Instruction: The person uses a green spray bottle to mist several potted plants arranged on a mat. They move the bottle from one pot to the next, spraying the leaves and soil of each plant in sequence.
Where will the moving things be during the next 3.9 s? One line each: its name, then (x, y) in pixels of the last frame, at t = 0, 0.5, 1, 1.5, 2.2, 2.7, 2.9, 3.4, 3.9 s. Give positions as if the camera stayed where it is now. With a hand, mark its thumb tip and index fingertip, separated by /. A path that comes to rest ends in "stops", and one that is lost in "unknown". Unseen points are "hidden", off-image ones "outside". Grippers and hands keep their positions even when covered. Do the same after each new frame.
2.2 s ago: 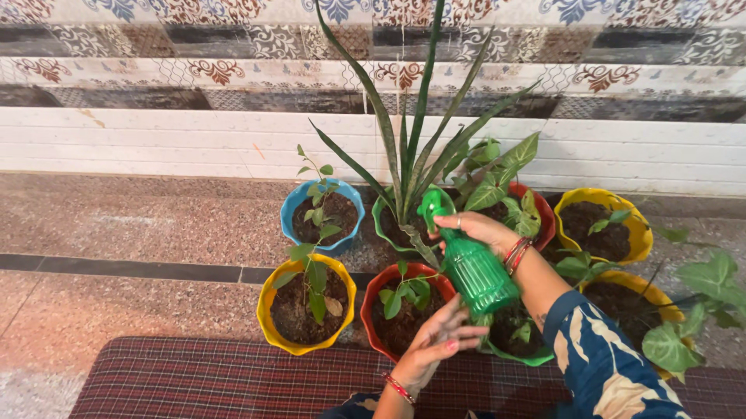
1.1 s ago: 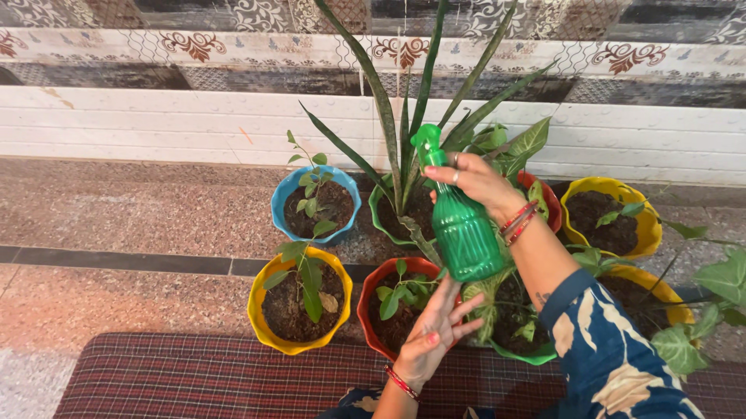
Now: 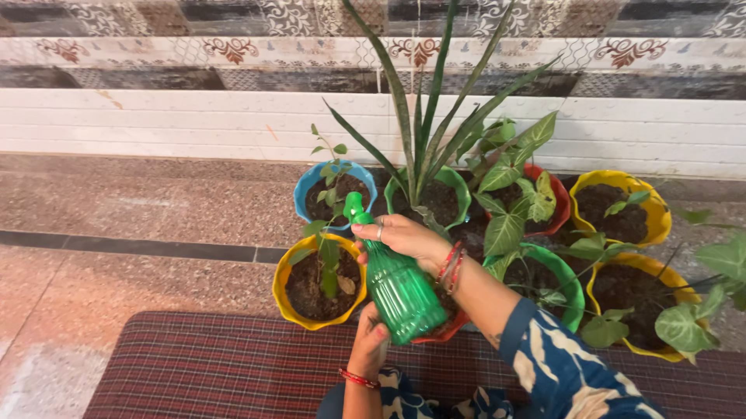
green spray bottle: (394, 279) (389, 312) (380, 229) (352, 199) (380, 273) (455, 370) (469, 375) (476, 381) (469, 380)
left hand: (381, 325)/(402, 301) (374, 342)/(392, 295) (351, 302)/(386, 263) (328, 286)/(356, 237) (342, 300)/(375, 283) (429, 355)/(431, 351) (439, 355)/(443, 356) (450, 382)/(458, 356) (445, 374)/(450, 364)
right hand: (356, 228)/(359, 243) (342, 264)/(345, 276) (358, 180)/(360, 189) (330, 153)/(334, 163) (335, 229)/(337, 232) (415, 322)/(422, 309) (439, 326)/(446, 313) (448, 329)/(449, 319) (447, 328)/(449, 327)

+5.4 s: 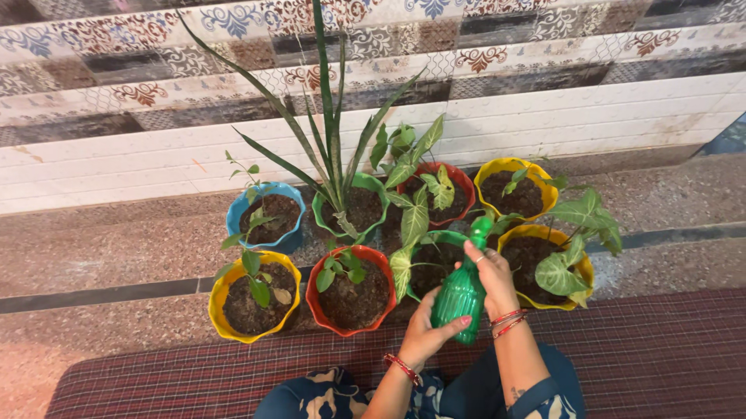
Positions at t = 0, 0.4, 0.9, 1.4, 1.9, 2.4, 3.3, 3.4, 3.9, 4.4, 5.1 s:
green spray bottle: (462, 291) (460, 326) (507, 323) (564, 292) (602, 276) (597, 336) (586, 220) (583, 214) (560, 189) (536, 193) (474, 203)
left hand: (468, 320)/(448, 286) (466, 360)/(442, 322) (511, 368)/(482, 302) (551, 345)/(510, 298) (607, 338)/(548, 278) (584, 366)/(556, 335) (577, 253)/(550, 237) (579, 241)/(554, 230) (580, 229)/(527, 200) (554, 226)/(507, 205) (509, 239)/(465, 227)
right hand: (469, 244)/(466, 250) (459, 279)/(457, 279) (529, 280)/(523, 279) (589, 246)/(578, 248) (637, 233)/(621, 238) (623, 296)/(603, 302) (604, 177)/(584, 187) (597, 171)/(577, 184) (572, 143)/(560, 155) (545, 152)/(535, 162) (464, 165)/(457, 171)

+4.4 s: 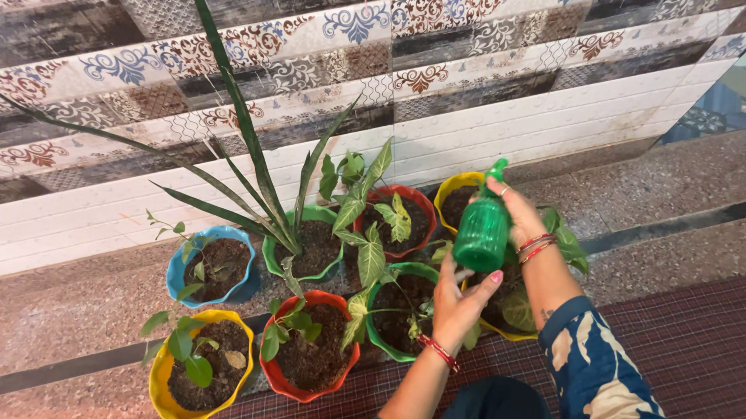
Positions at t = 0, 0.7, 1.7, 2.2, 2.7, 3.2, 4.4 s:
green spray bottle: (485, 225) (417, 247) (370, 228) (407, 267) (400, 297) (414, 322) (400, 416)
left hand: (498, 276)/(451, 248) (450, 296)/(407, 277) (404, 285)/(360, 262) (454, 332)/(394, 297) (461, 362)/(397, 325) (453, 376)/(408, 343) outside
right hand: (488, 180)/(481, 191) (400, 206)/(396, 211) (340, 189)/(341, 203) (377, 226)/(380, 240) (368, 258)/(371, 271) (394, 270)/(391, 283) (376, 365)/(377, 367)

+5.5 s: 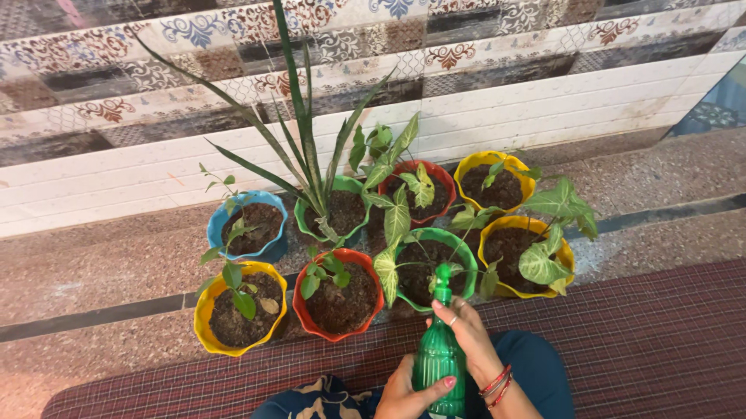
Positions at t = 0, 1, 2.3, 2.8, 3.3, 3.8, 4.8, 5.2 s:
green spray bottle: (439, 353) (362, 355) (363, 341) (370, 332) (375, 336) (373, 345) (372, 320) (360, 325)
left hand: (451, 382)/(432, 363) (335, 304)/(337, 293) (341, 284)/(346, 274) (340, 269)/(344, 262) (344, 276)/(349, 269) (343, 286)/(349, 277) (357, 272)/(350, 255) (340, 287)/(317, 274)
right hand: (436, 304)/(433, 300) (346, 351)/(348, 305) (351, 368)/(367, 317) (362, 355)/(369, 306) (365, 361)/(371, 317) (367, 371)/(372, 327) (361, 340)/(372, 294) (354, 353)/(360, 299)

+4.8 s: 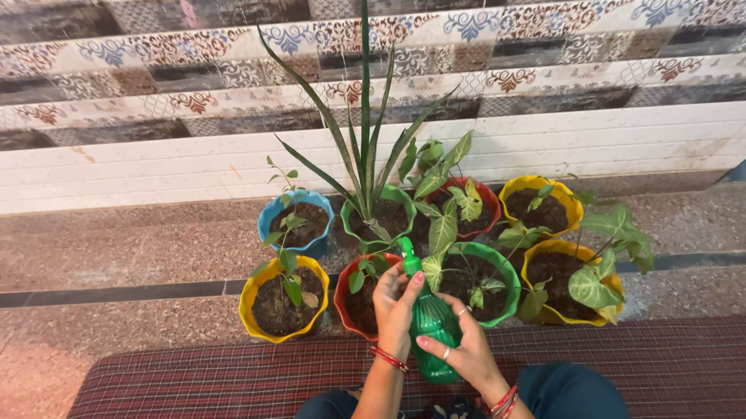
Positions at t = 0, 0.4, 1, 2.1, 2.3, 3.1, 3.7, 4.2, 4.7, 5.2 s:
green spray bottle: (430, 324) (418, 327) (436, 341) (430, 348) (415, 347) (396, 324) (346, 278) (332, 257) (347, 274) (344, 289)
left hand: (420, 275)/(411, 259) (401, 288)/(377, 274) (424, 301)/(396, 290) (418, 305)/(389, 300) (399, 309)/(371, 308) (382, 290)/(361, 293) (323, 247)/(306, 257) (305, 232)/(292, 237) (316, 250)/(299, 268) (319, 260)/(298, 278)
right hand: (421, 340)/(432, 298) (412, 352)/(419, 301) (432, 361)/(434, 315) (424, 360)/(426, 323) (414, 366)/(412, 325) (387, 347)/(397, 304) (344, 322)/(363, 260) (334, 291)/(348, 236) (359, 305)/(361, 248) (356, 325)/(359, 266)

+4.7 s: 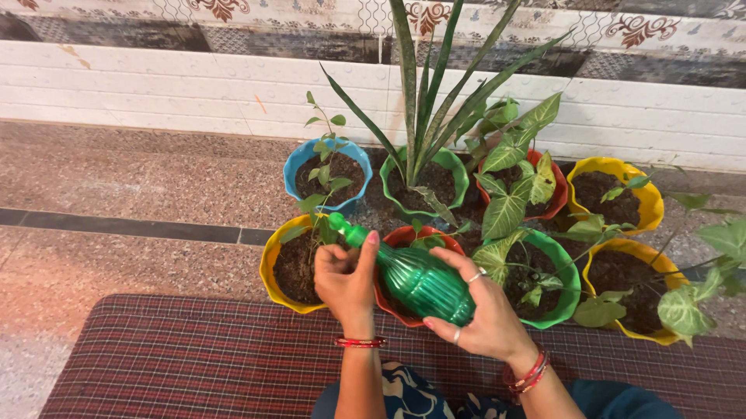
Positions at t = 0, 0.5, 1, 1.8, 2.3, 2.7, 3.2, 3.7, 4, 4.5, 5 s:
green spray bottle: (411, 277) (405, 294) (393, 205) (376, 167) (364, 165) (379, 171) (389, 164) (393, 173) (431, 182) (442, 174) (478, 171)
left hand: (370, 237)/(346, 255) (375, 251)/(344, 269) (373, 240)/(378, 213) (396, 202)/(371, 186) (393, 202)/(364, 183) (405, 204)/(378, 192) (393, 205)/(372, 185) (402, 209)/(375, 201) (437, 229)/(402, 215) (440, 222)/(416, 200) (490, 267)/(445, 191)
right hand: (427, 322)/(437, 248) (419, 345)/(428, 268) (386, 249)/(417, 189) (346, 117)/(348, 121) (317, 129)/(323, 137) (334, 135)/(344, 147) (369, 112)/(372, 126) (375, 123)/(379, 142) (410, 122)/(408, 135) (429, 115)/(426, 130) (470, 107)/(460, 126)

